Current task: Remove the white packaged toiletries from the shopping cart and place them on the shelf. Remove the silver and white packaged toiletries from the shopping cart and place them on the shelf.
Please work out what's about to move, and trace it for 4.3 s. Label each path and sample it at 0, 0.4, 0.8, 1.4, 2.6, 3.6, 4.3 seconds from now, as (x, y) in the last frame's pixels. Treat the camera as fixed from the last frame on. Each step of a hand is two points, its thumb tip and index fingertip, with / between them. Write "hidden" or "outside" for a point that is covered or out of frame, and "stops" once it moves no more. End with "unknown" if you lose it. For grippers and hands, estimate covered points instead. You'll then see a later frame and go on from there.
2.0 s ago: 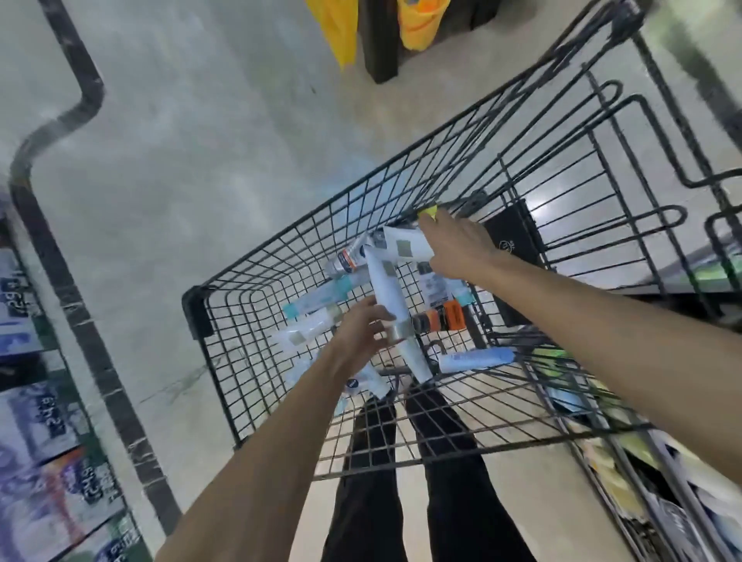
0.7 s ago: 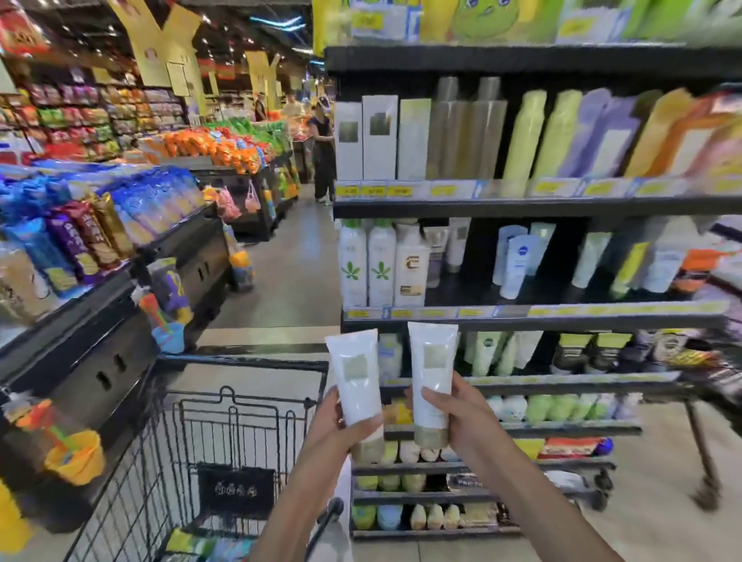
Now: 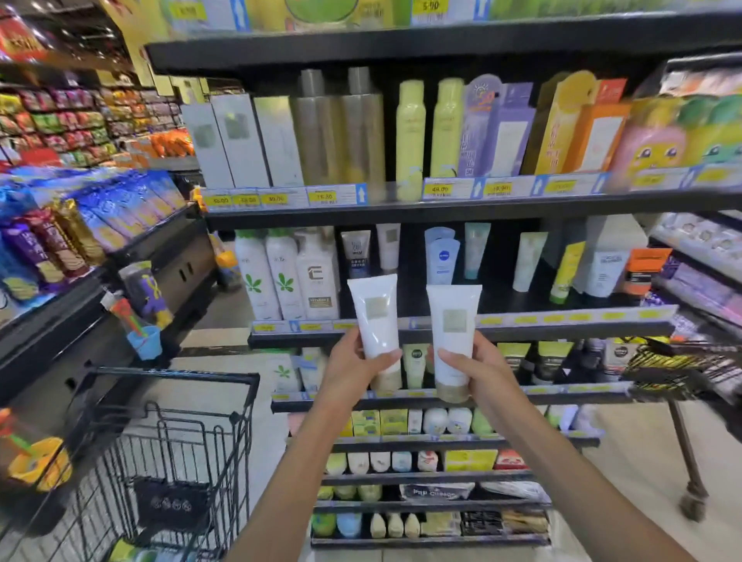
white tube with gold cap: (377, 328) (389, 266) (395, 266) (396, 256) (388, 236) stops
white tube with gold cap: (452, 338) (461, 289) (467, 284) (468, 285) (399, 276) (395, 266) (391, 270)
left hand: (400, 354)/(382, 327) (408, 287)/(388, 272) (407, 290)/(389, 273) (402, 283)/(388, 266) (385, 333)/(371, 315) (385, 332)/(371, 317) (258, 460)/(231, 447)
right hand: (439, 353)/(442, 331) (448, 300)/(454, 279) (454, 295)/(459, 276) (456, 300)/(460, 281) (389, 297)/(400, 277) (387, 291)/(405, 279) (305, 415)/(306, 383)

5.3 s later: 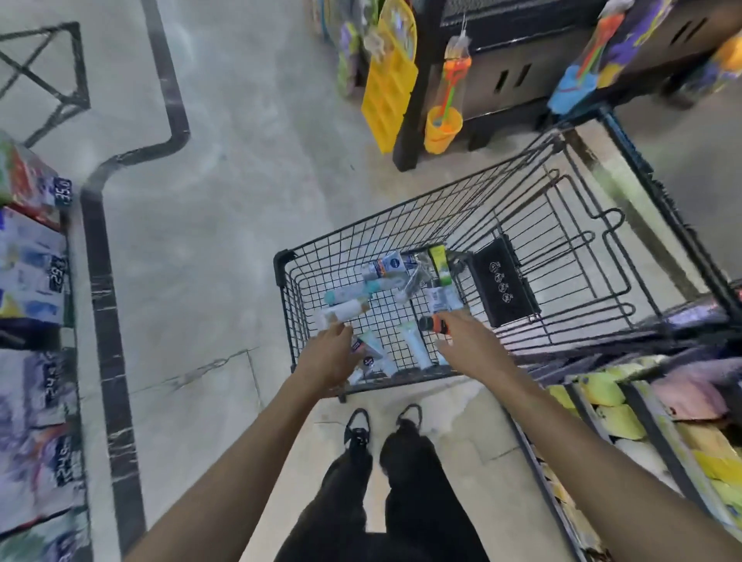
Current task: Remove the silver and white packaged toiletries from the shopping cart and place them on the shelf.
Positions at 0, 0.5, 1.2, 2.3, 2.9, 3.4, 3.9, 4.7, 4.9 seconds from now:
white tube with gold cap: (342, 313) (342, 313) (330, 310) (565, 389) outside hidden hidden outside outside
silver men's face wash tube: (414, 282) (414, 282) (414, 282) (640, 390) outside hidden hidden hidden hidden
left hand: (364, 351)/(350, 335) (360, 318)/(354, 300) (358, 309)/(359, 292) (506, 416)/(503, 396) outside outside unknown
right hand: (439, 343)/(439, 320) (420, 315)/(410, 291) (406, 291)/(419, 285) (591, 402)/(615, 371) outside unknown

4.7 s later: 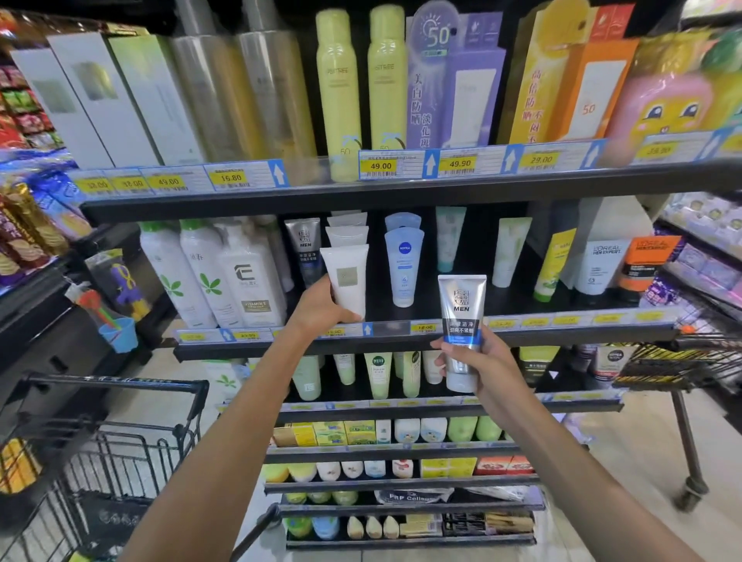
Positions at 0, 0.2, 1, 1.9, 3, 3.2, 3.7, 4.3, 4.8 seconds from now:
silver men's face wash tube: (461, 330) (460, 331) (431, 338) (299, 269) (307, 269) (311, 263) (310, 263) (314, 270) (314, 270)
left hand: (360, 321)/(350, 286) (357, 322)/(349, 284) (326, 336)/(307, 323) (247, 351)/(242, 325) (249, 367)/(243, 329) (249, 367)/(242, 329) (248, 369)/(242, 329) (235, 369)/(226, 331) outside
right hand: (442, 348)/(447, 324) (440, 349)/(446, 325) (418, 349)/(417, 329) (279, 290)/(295, 265) (286, 293)/(314, 272) (291, 290)/(317, 270) (292, 290)/(317, 275) (255, 342)/(278, 309) (95, 536)/(119, 482)

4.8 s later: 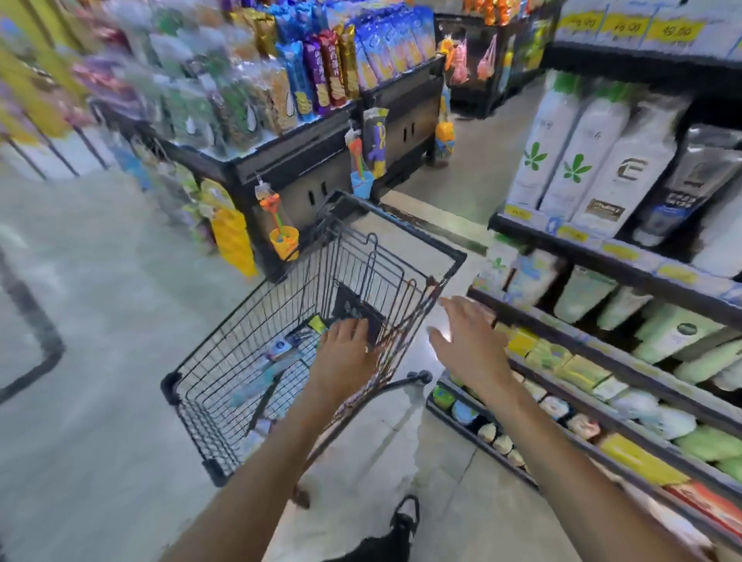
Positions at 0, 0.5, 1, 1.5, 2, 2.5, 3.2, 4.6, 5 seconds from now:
Nivea Men tube with orange stripe: (276, 350) (276, 350) (276, 350) (277, 349) (283, 355) (265, 308) (311, 287) outside outside
pale blue L'Oreal Men Expert tube: hidden (326, 352) (326, 352) (320, 350) (310, 352) (306, 316) (369, 302) outside outside
left hand: (380, 345)/(363, 317) (294, 361)/(277, 345) (278, 364)/(270, 362) (269, 360)/(265, 356) (283, 362)/(275, 359) (270, 313)/(264, 318) (307, 315)/(311, 291) outside outside
right hand: (430, 324)/(442, 298) (341, 332)/(350, 313) (314, 333)/(324, 336) (316, 355)/(323, 351) (307, 360)/(315, 350) (306, 306)/(304, 304) (365, 303)/(373, 296) outside outside

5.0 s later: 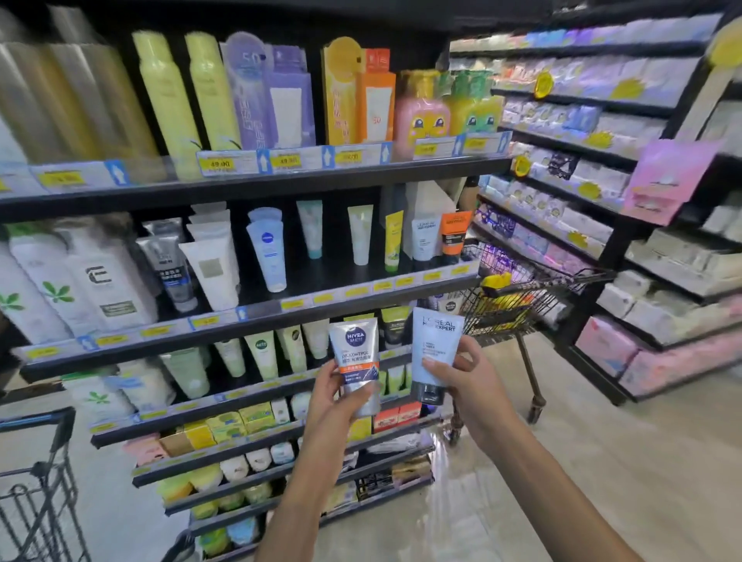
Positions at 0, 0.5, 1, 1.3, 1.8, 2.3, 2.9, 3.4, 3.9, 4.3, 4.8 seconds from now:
Nivea Men tube with orange stripe: (356, 362) (385, 300) (392, 287) (396, 294) (403, 310) (438, 343) (428, 321) (430, 308) (423, 315) stops
pale blue L'Oreal Men Expert tube: (435, 352) (448, 262) (439, 233) (432, 242) (435, 244) (434, 251) stops
left hand: (382, 386)/(352, 356) (405, 318)/(379, 302) (414, 304)/(382, 293) (414, 310)/(387, 298) (419, 333)/(396, 317) (451, 365)/(432, 350) (435, 340)/(420, 330) (436, 324)/(423, 313) (428, 327)/(414, 321) stops
right hand: (421, 367)/(435, 340) (439, 273)/(450, 251) (435, 244)/(442, 225) (430, 254)/(437, 237) (443, 257)/(448, 234) (473, 329)/(474, 323) (454, 341)/(456, 333) (455, 337)/(458, 335) stops

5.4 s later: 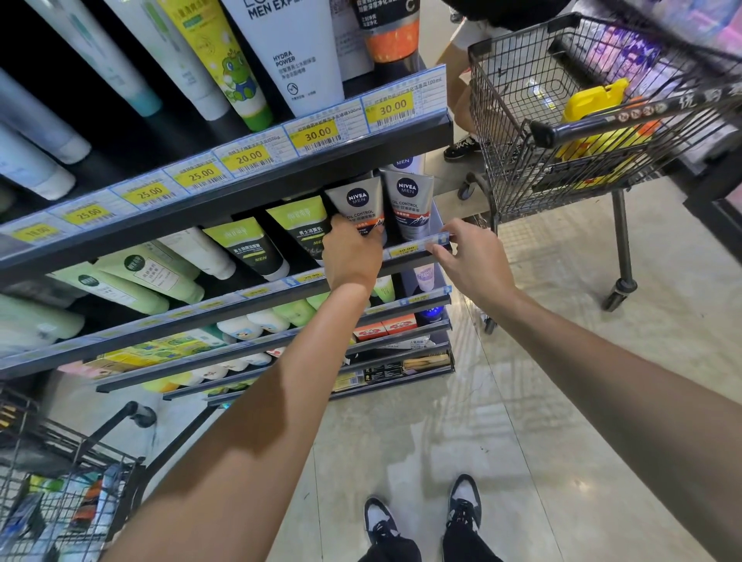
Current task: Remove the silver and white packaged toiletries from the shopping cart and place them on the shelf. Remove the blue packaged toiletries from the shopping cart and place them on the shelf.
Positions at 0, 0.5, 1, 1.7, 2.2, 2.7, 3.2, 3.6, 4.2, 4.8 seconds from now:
light blue tube with teal cap: hidden hidden hidden hidden (35, 550) (35, 550) (35, 550) (35, 550) (40, 553) outside
light blue tube with teal cap: hidden hidden hidden hidden hidden (78, 480) (78, 480) (78, 480) (72, 493) outside
left hand: (379, 224)/(354, 223) (380, 226)/(356, 227) (371, 260)/(348, 248) outside outside outside outside outside outside outside
right hand: (432, 239)/(443, 237) (428, 240)/(442, 235) (431, 262)/(449, 228) (48, 495)/(74, 422) outside outside outside (19, 512)/(32, 498) (71, 501)/(61, 487) outside

